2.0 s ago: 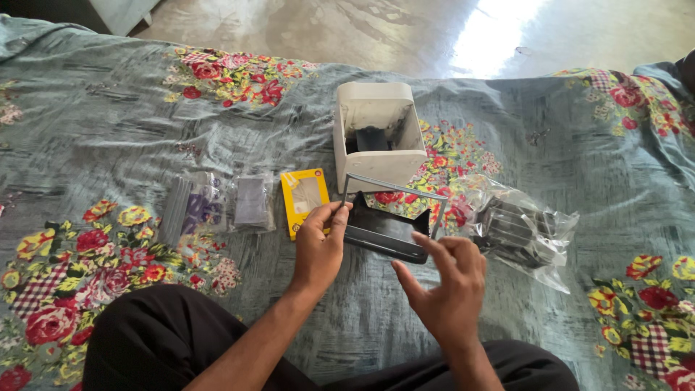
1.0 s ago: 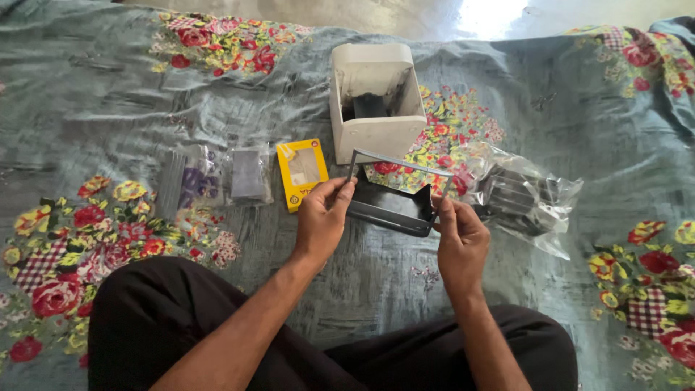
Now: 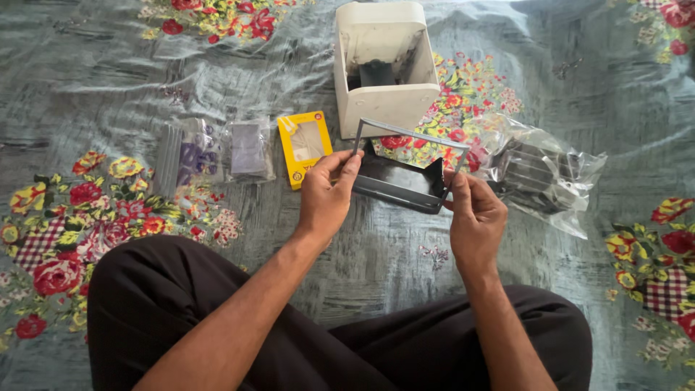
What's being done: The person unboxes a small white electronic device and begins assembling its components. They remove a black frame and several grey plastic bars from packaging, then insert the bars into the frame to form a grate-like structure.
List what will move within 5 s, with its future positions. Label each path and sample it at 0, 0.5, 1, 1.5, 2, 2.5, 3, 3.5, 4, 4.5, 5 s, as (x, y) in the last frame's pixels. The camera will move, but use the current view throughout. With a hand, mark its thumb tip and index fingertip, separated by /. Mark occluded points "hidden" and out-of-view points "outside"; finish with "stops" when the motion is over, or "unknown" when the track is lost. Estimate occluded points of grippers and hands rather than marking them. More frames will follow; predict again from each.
black tray with grey frame: (403, 172) (405, 172) (403, 178) (421, 169) (424, 172) (426, 172) (441, 183) stops
white box-shaped device: (384, 68) (384, 68) (384, 68) (384, 68) (384, 68) (384, 68) (384, 68) (383, 59) (369, 52) (352, 62) (348, 63)
left hand: (356, 160)/(362, 154) (353, 159)/(363, 153) (359, 169)/(362, 162) (378, 170)/(379, 158) (387, 182)/(387, 167) (361, 167)/(370, 150) (340, 119)/(313, 71) (348, 137)/(335, 77) (333, 113)/(323, 61) (285, 78)/(300, 74) (259, 102)/(288, 93)
right hand: (461, 176)/(449, 172) (464, 174)/(451, 170) (454, 176)/(446, 171) (476, 172)/(470, 159) (468, 187)/(465, 177) (491, 195)/(498, 158) (415, 117)/(439, 83) (420, 127)/(436, 75) (409, 123)/(423, 61) (364, 133)/(370, 70) (360, 143)/(325, 107)

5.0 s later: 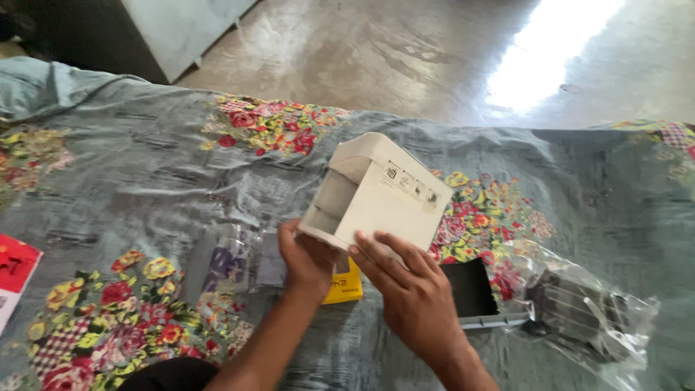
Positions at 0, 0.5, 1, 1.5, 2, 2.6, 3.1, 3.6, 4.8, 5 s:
white box-shaped device: (378, 198) (389, 202) (384, 181) (333, 169) (322, 163) (306, 167) stops
clear plastic bag with purple print: (221, 264) (221, 264) (221, 264) (221, 264) (221, 264) (221, 264) (221, 264) (221, 264) (219, 254) (211, 253)
bunch of grey plastic bars: (199, 265) (199, 265) (199, 265) (199, 265) (199, 265) (199, 265) (199, 265) hidden (209, 252) (201, 250)
left hand: (293, 220)/(320, 211) (318, 242)/(335, 229) (316, 214)/(331, 203) (281, 205)/(302, 197) (272, 201)/(291, 196) (261, 194)/(273, 197) (259, 199)/(270, 199) (224, 217)/(228, 218) (209, 265)/(210, 262) (204, 265)/(204, 261)
right hand: (386, 281)/(354, 248) (402, 273)/(372, 251) (388, 253)/(354, 232) (323, 215)/(297, 195) (302, 209)/(280, 186) (316, 216)/(316, 179) (316, 218)/(307, 180) (263, 267)/(261, 223) (207, 320)/(203, 281) (207, 322)/(200, 280)

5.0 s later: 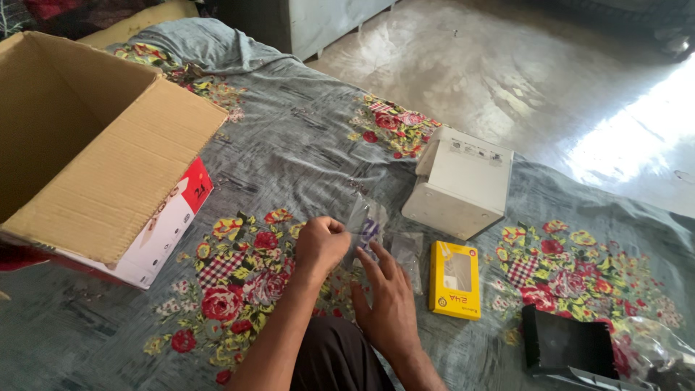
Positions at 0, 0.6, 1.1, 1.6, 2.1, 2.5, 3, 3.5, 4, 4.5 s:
clear plastic bag with purple print: (365, 228) (506, 271) (605, 306) (605, 305) (605, 311) (599, 302) (609, 304) (608, 301) (609, 302) (602, 305)
bunch of grey plastic bars: (355, 222) (493, 271) (603, 302) (619, 310) (614, 317) (614, 314) (619, 319) (606, 319) stops
left hand: (346, 235)/(341, 231) (475, 280)/(474, 277) (568, 282)/(573, 293) (562, 277)/(574, 288) (554, 267)/(561, 271) (539, 255)/(538, 256) (551, 258)/(547, 275) (557, 260)/(546, 255) (562, 262)/(548, 259) (552, 261)/(553, 268)
right hand: (356, 288)/(362, 250) (486, 294)/(505, 270) (600, 324)/(616, 298) (623, 326)/(617, 293) (613, 330)/(600, 302) (614, 329)/(600, 312) (619, 329)/(607, 315) stops

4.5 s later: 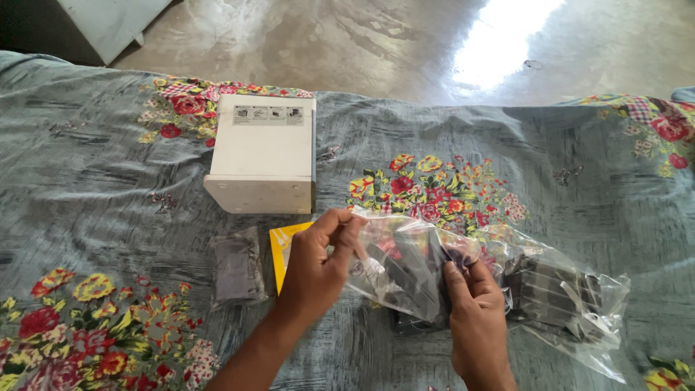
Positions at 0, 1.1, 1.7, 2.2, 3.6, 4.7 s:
clear plastic bag with purple print: (404, 263) (407, 262) (411, 265) (439, 245) (394, 303) (394, 293)
bunch of grey plastic bars: (416, 273) (420, 269) (423, 266) (450, 252) (413, 299) hidden
left hand: (358, 227)/(365, 232) (342, 250)/(362, 226) (342, 235)/(367, 203) (328, 213)/(340, 191) (393, 288)/(408, 247) (386, 271)/(386, 267)
right hand: (450, 264)/(442, 249) (455, 258)/(445, 248) (422, 288)/(427, 264) (447, 271)/(449, 258) (402, 288)/(411, 258) (409, 283)/(403, 288)

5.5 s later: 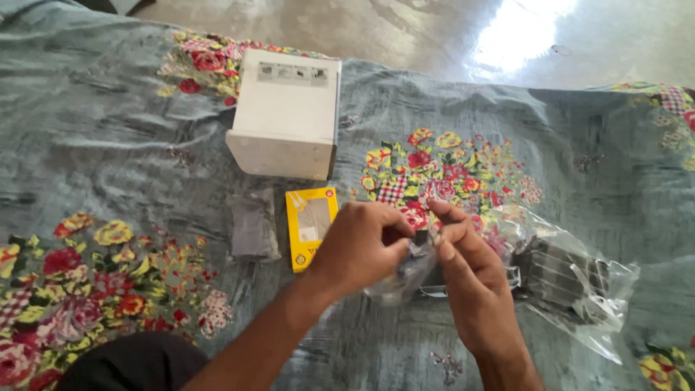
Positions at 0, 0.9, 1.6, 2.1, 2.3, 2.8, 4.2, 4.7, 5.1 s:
clear plastic bag with purple print: (404, 269) (396, 254) (347, 233) (180, 177) (110, 176) (25, 175) (141, 235) (318, 272) (355, 261)
bunch of grey plastic bars: (413, 272) (389, 247) (353, 226) (231, 175) (189, 188) (94, 211) hidden hidden hidden
left hand: (409, 243)/(410, 233) (384, 214)/(384, 210) (332, 186)/(340, 185) (186, 133)/(193, 130) (151, 130)/(156, 126) (39, 124)/(56, 124) (222, 159)/(225, 165) (363, 213)/(359, 215) (371, 219)/(380, 210)
right hand: (445, 246)/(439, 249) (459, 234)/(449, 228) (426, 248)/(422, 234) (300, 255)/(301, 243) (261, 250)/(264, 239) (226, 238)/(230, 230) (302, 240)/(309, 223) (384, 264)/(377, 245) (392, 260)/(393, 251)

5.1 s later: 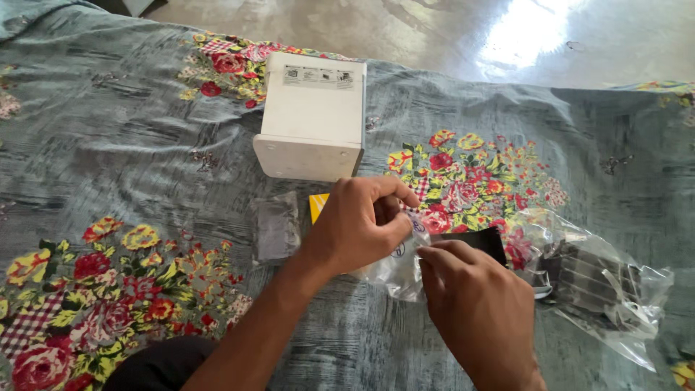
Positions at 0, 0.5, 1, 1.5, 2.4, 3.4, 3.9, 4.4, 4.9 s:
clear plastic bag with purple print: (400, 263) (429, 283) (454, 250) (409, 224) (318, 180) (199, 214) (241, 220) stops
bunch of grey plastic bars: hidden (408, 272) (405, 241) (430, 256) (406, 244) (402, 238) (418, 237) (412, 231) (415, 266)
left hand: (402, 219)/(409, 209) (395, 195)/(407, 196) (387, 213)/(403, 222) (373, 185)/(380, 170) (271, 148)/(284, 121) (277, 230)/(274, 215) (398, 217)/(399, 241) (397, 234)/(406, 226) (424, 252)/(435, 263)
right hand: (421, 260)/(422, 251) (435, 249)/(428, 233) (511, 233)/(497, 205) (496, 248)/(446, 220) (439, 246)/(437, 223) (444, 243)/(449, 220) (453, 239)/(455, 216) (445, 232)/(447, 218) (450, 240)/(440, 225)

